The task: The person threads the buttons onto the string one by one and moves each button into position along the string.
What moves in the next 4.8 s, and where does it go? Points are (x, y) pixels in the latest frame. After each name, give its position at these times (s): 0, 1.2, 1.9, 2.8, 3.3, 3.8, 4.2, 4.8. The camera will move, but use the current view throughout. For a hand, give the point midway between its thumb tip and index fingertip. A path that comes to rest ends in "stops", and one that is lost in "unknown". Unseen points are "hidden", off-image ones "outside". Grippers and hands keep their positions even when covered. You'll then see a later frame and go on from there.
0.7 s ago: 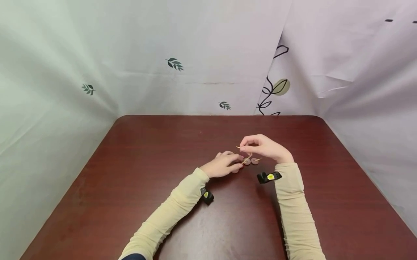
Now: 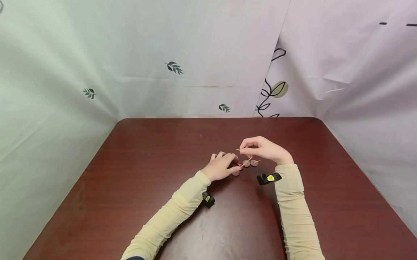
yellow string: (249, 160) (248, 162) (246, 163) (241, 159) (241, 159) (239, 159) stops
dark red button: hidden (225, 166) (221, 155) (223, 145) stops
left hand: (237, 166) (225, 170) (221, 159) (221, 147) stops
right hand: (239, 154) (237, 157) (235, 156) (228, 153) (227, 152) stops

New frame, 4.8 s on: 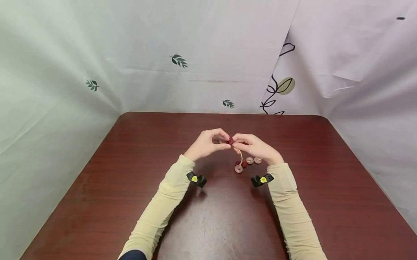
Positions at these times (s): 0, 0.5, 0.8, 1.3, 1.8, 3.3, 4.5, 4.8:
dark red button: (231, 141) (234, 165) (236, 180) (250, 185) (243, 185) (224, 142) (227, 141) (228, 141)
left hand: (227, 144) (228, 143) (226, 154) (248, 191) (243, 190) (222, 144) stops

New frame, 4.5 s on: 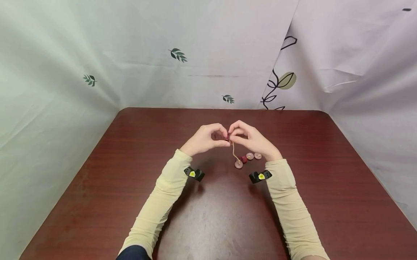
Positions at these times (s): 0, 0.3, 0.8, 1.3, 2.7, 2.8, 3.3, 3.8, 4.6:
yellow string: (233, 151) (233, 151) (231, 151) (231, 151) (223, 143) (223, 143) (223, 146) (220, 149) (226, 153)
dark red button: (227, 137) (228, 137) (228, 137) (228, 137) (229, 156) (229, 157) (227, 158) (227, 158) (235, 158)
pale pink button: (250, 156) (250, 156) (250, 156) (250, 156) (250, 156) (250, 156) (250, 156) (250, 156) (251, 148)
pale pink button: (258, 155) (258, 155) (258, 155) (258, 155) (258, 155) (258, 155) (258, 155) (258, 155) (254, 143)
left hand: (226, 142) (225, 140) (225, 138) (224, 136) (215, 127) (215, 128) (214, 134) (210, 136) (201, 146)
right hand: (228, 136) (228, 135) (226, 138) (225, 138) (227, 159) (227, 160) (242, 149) (261, 157) (254, 137)

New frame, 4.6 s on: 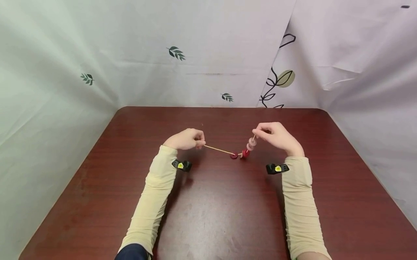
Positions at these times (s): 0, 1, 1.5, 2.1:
yellow string: (225, 152) (227, 154) (234, 147) (240, 148)
dark red button: (234, 156) (236, 156) (226, 158) (225, 157)
pale pink button: (240, 155) (236, 155) (227, 157) (226, 157)
maroon button: (244, 155) (238, 155) (228, 156) (229, 156)
bright red button: (246, 152) (240, 153) (229, 155) (231, 155)
pale pink button: (250, 146) (245, 143) (230, 153) (233, 154)
pale pink button: (253, 142) (252, 131) (240, 138) (235, 154)
left hand: (200, 145) (196, 154) (197, 154) (197, 150)
right hand: (253, 135) (256, 118) (250, 123) (253, 127)

